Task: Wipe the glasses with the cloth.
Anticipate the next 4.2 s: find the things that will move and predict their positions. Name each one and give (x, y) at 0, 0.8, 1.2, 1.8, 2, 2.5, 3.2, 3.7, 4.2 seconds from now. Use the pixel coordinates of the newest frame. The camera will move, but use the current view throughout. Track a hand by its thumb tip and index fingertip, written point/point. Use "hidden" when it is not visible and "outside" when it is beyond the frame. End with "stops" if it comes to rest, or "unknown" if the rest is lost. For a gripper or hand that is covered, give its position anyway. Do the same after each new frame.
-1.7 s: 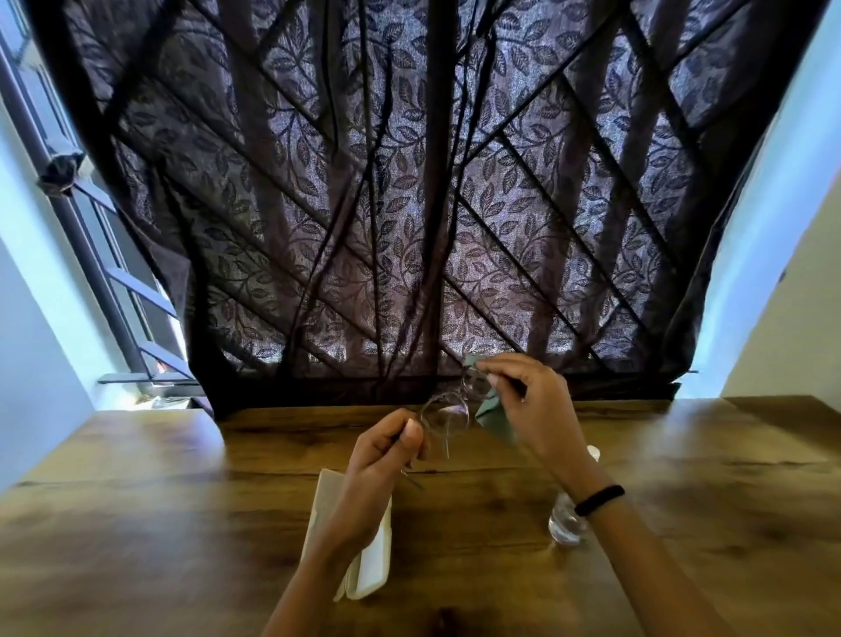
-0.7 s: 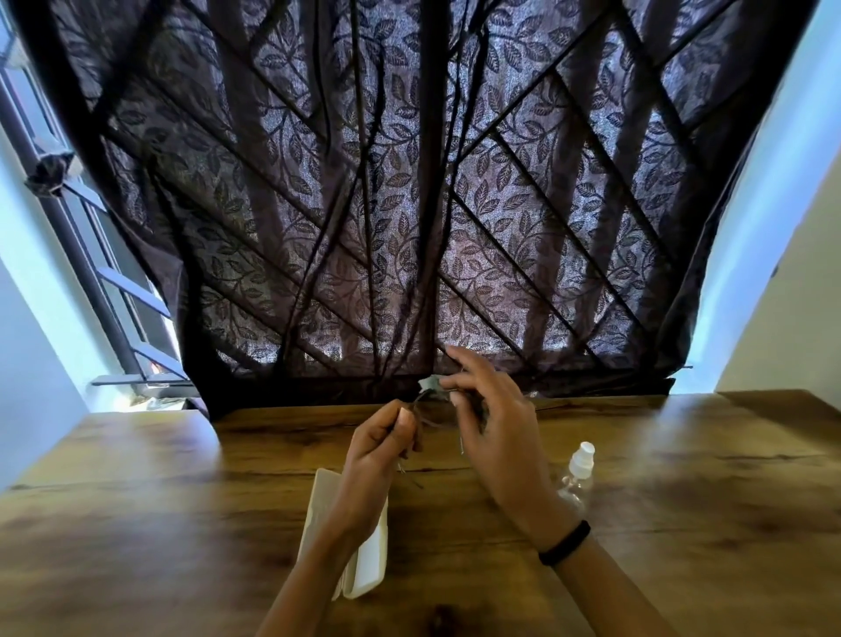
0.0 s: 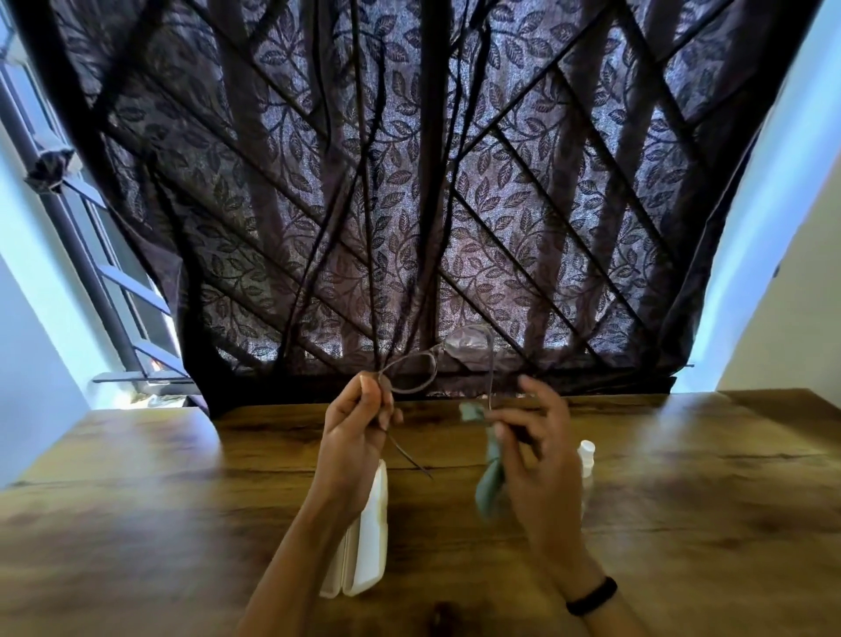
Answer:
thin-framed eyeglasses: (440, 352) (439, 373) (418, 356) (432, 360) (450, 389) (415, 361) (409, 367) (412, 375) (396, 376)
green cleaning cloth: (488, 462) (487, 395) (486, 447) (510, 442) (492, 415) (490, 460) (465, 434) (412, 409) (424, 469)
left hand: (373, 382)/(391, 404) (369, 394)/(386, 416) (354, 388)/(373, 407) (367, 387)/(382, 410) (385, 405)/(397, 429) (353, 388)/(371, 403) (379, 389)/(404, 395) (401, 406)/(435, 404) (382, 404)/(411, 394)
right hand: (491, 421)/(488, 398) (493, 365)/(500, 331) (492, 418)/(497, 398) (506, 416)/(516, 394) (502, 384)/(513, 353) (491, 429)/(503, 407) (471, 422)/(483, 390) (404, 418)/(422, 370) (422, 455)/(429, 420)

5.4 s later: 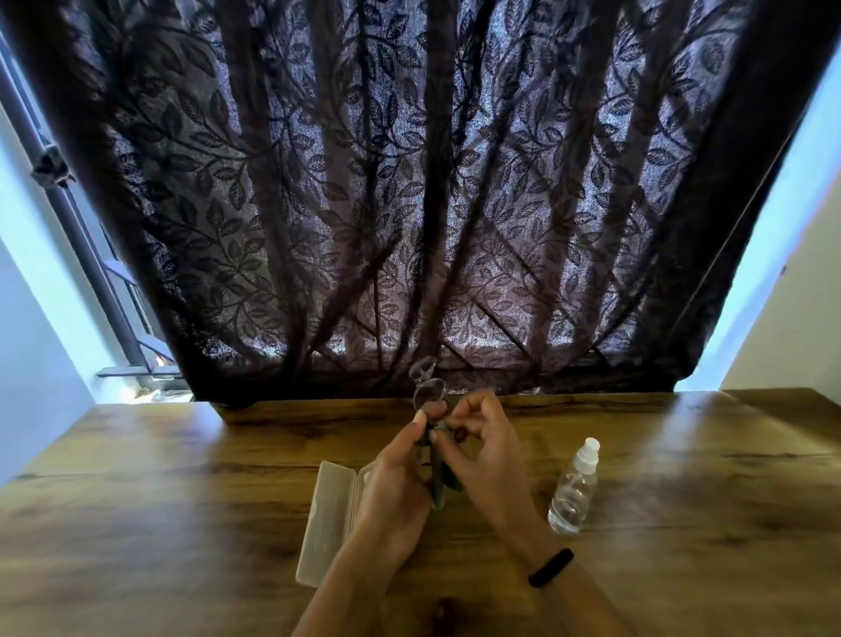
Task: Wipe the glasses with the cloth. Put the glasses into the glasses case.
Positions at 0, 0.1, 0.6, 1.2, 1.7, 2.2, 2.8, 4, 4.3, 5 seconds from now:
thin-framed eyeglasses: (426, 381) (423, 381) (394, 374) (423, 380) (473, 478) (454, 490) (443, 483) (434, 462) (438, 468) (367, 499)
green cleaning cloth: (439, 470) (436, 471) (480, 499) (492, 529) stops
left hand: (425, 414)/(453, 407) (422, 413)/(447, 405) (368, 406)/(393, 396) (374, 413)/(396, 435) (406, 474)/(421, 475) (392, 470)/(397, 427) (394, 464)/(393, 444) (381, 465)/(384, 447) (384, 486)/(393, 471) (335, 545)/(340, 544)
right hand: (433, 432)/(453, 419) (431, 429)/(450, 417) (466, 483)/(476, 467) (503, 453)/(499, 454) (533, 404)/(503, 422) (514, 426)/(507, 411) (475, 452)/(462, 435) (491, 461)/(483, 452) (494, 454)/(489, 447) (386, 421)/(385, 430)

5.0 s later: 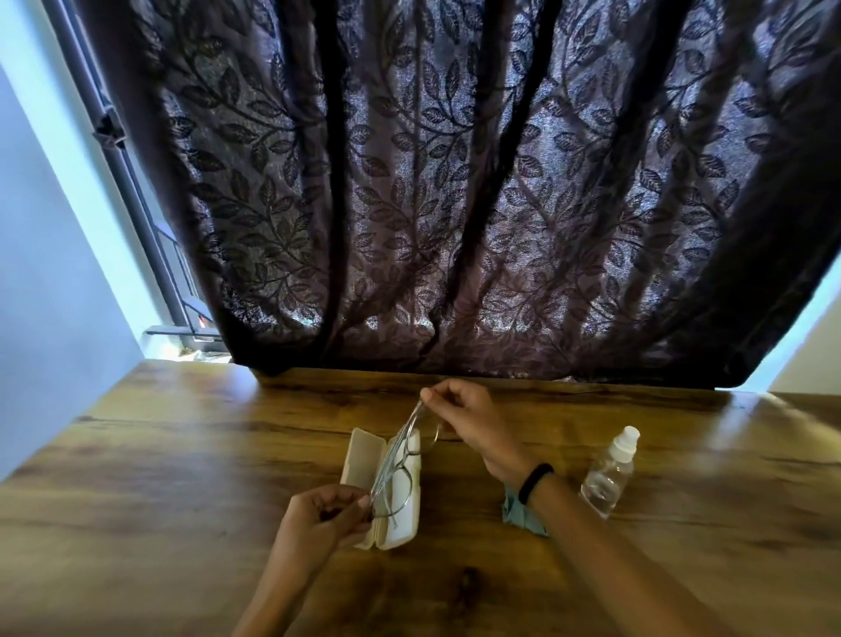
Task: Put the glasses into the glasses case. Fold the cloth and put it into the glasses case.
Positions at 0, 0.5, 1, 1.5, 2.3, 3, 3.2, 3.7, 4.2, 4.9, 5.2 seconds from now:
translucent hinged glasses case: (382, 486) (382, 486) (372, 479) (383, 472) (389, 472) (389, 472) (390, 474) (385, 475) (383, 477) (379, 467) (377, 476)
left hand: (365, 507)/(370, 506) (372, 512)/(381, 511) (402, 535)/(377, 488) (372, 528)/(381, 480) (383, 528)/(367, 489) (376, 531)/(359, 491) (377, 532)/(360, 494) (387, 531)/(367, 492) (398, 545)/(380, 505) (437, 514)/(424, 474) (479, 501)/(470, 464)
right hand: (421, 393)/(418, 402) (379, 409)/(396, 427) (393, 417)/(410, 436) (424, 422)/(436, 449) (445, 456)/(436, 448) (443, 458)/(437, 433) (442, 460)/(436, 433) (446, 447)/(437, 422) (446, 443)/(432, 410) (534, 472)/(520, 455) (546, 492)/(533, 471)

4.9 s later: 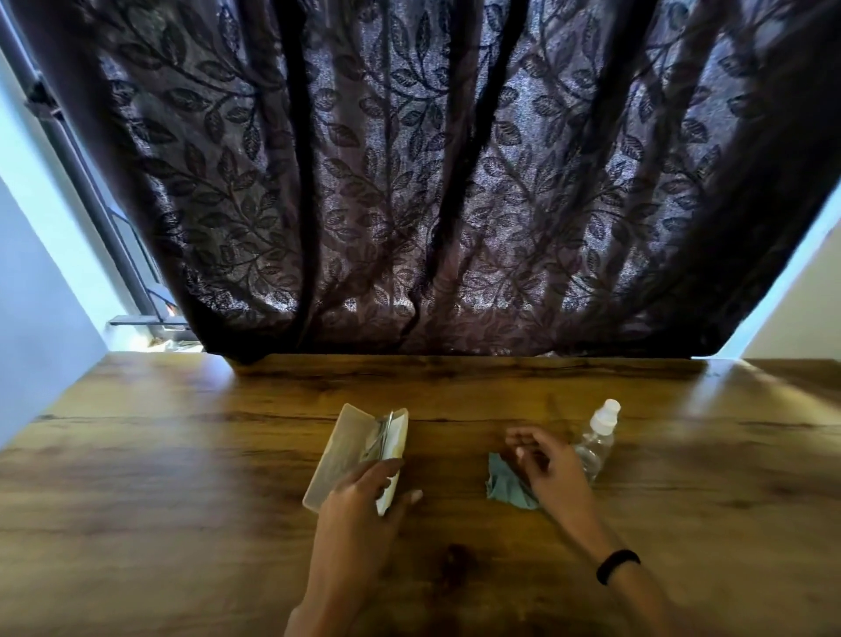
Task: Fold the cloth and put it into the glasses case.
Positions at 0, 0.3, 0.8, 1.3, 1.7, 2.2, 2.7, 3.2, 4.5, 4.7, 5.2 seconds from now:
thin-framed eyeglasses: (382, 444) (398, 453) stops
green cleaning cloth: (507, 485) (507, 485) (507, 485) (508, 477) (508, 480) (520, 455) (520, 441) (529, 431) (487, 396) (489, 398) (493, 503)
left hand: (422, 496)/(408, 457) (464, 481)/(454, 444) (491, 453)/(493, 442) (507, 440)/(501, 447) (504, 446)/(503, 425) (505, 418)/(510, 408) (503, 401)/(507, 405) (492, 432)/(496, 440) (441, 373)/(440, 372) (444, 363)/(448, 359) (472, 544)/(475, 539)
right hand: (519, 448)/(504, 432) (531, 468)/(518, 447) (512, 476)/(506, 450) (511, 473)/(508, 439) (504, 449)/(500, 442) (512, 412)/(512, 410) (515, 400)/(513, 394) (525, 391)/(524, 388) (540, 361)/(533, 366) (539, 360)/(530, 361) (544, 521)/(542, 527)

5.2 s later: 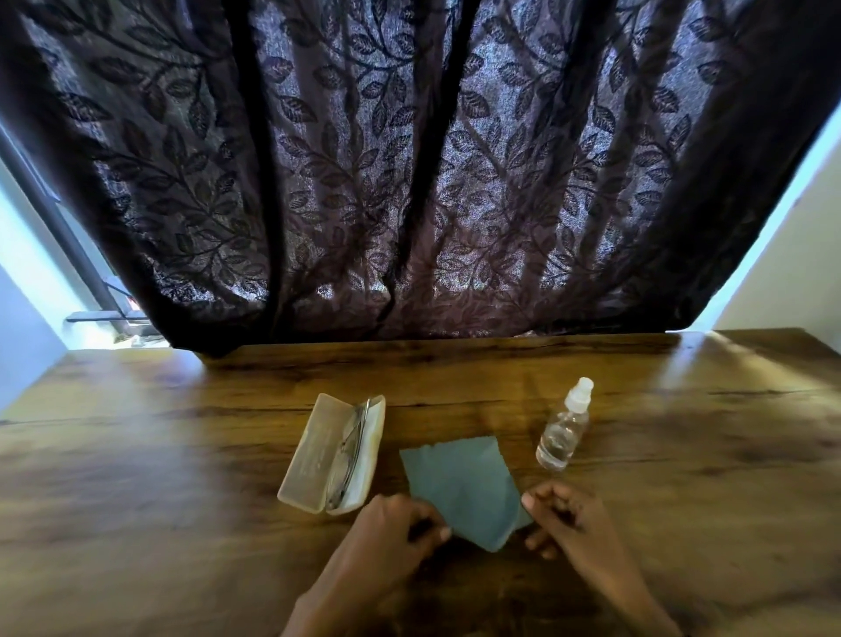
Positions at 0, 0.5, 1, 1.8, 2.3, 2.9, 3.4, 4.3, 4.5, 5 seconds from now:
green cleaning cloth: (465, 489) (461, 478) (455, 471) (453, 468) (454, 475) (457, 471) (458, 466) (449, 465) (439, 468) (416, 476)
left hand: (451, 527)/(454, 522) (429, 451)/(426, 447) (407, 445)/(410, 442) (429, 496)/(438, 481) (425, 513)/(435, 485) (412, 470)/(422, 442) (418, 458)/(427, 435) (483, 515)/(471, 471) (466, 511)/(456, 493) (438, 507)/(436, 492)
right hand: (522, 500)/(520, 506) (488, 443)/(487, 446) (486, 428)/(487, 430) (501, 484)/(485, 471) (507, 498)/(486, 473) (494, 451)/(487, 447) (491, 444)/(482, 424) (471, 445)/(479, 437) (445, 440)/(457, 434) (400, 450)/(396, 447)

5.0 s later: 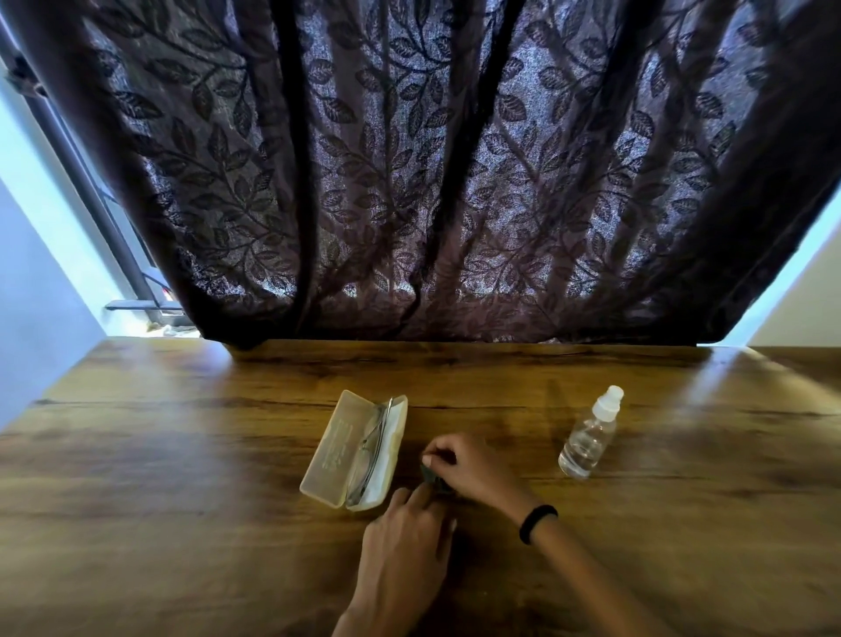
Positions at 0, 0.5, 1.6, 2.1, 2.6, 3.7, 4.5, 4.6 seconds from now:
green cleaning cloth: (436, 478) (458, 474) (448, 461) (366, 432) (367, 441) (387, 444) (399, 442) (400, 442)
translucent hinged glasses case: (356, 450) (356, 450) (356, 450) (356, 450) (356, 450) (364, 452) (378, 453) (379, 453)
left hand: (458, 510)/(456, 495) (456, 472)/(455, 454) (442, 462)/(436, 448) (352, 431)/(349, 426) (354, 434)/(351, 433) (353, 413)/(347, 404) (360, 418)/(359, 414) (365, 416)/(364, 412)
right hand: (421, 451)/(417, 447) (476, 455)/(473, 449) (456, 447)/(462, 441) (361, 403)/(366, 401) (356, 419)/(366, 410) (387, 427)/(392, 416) (383, 431)/(388, 404) (383, 431)/(388, 403)

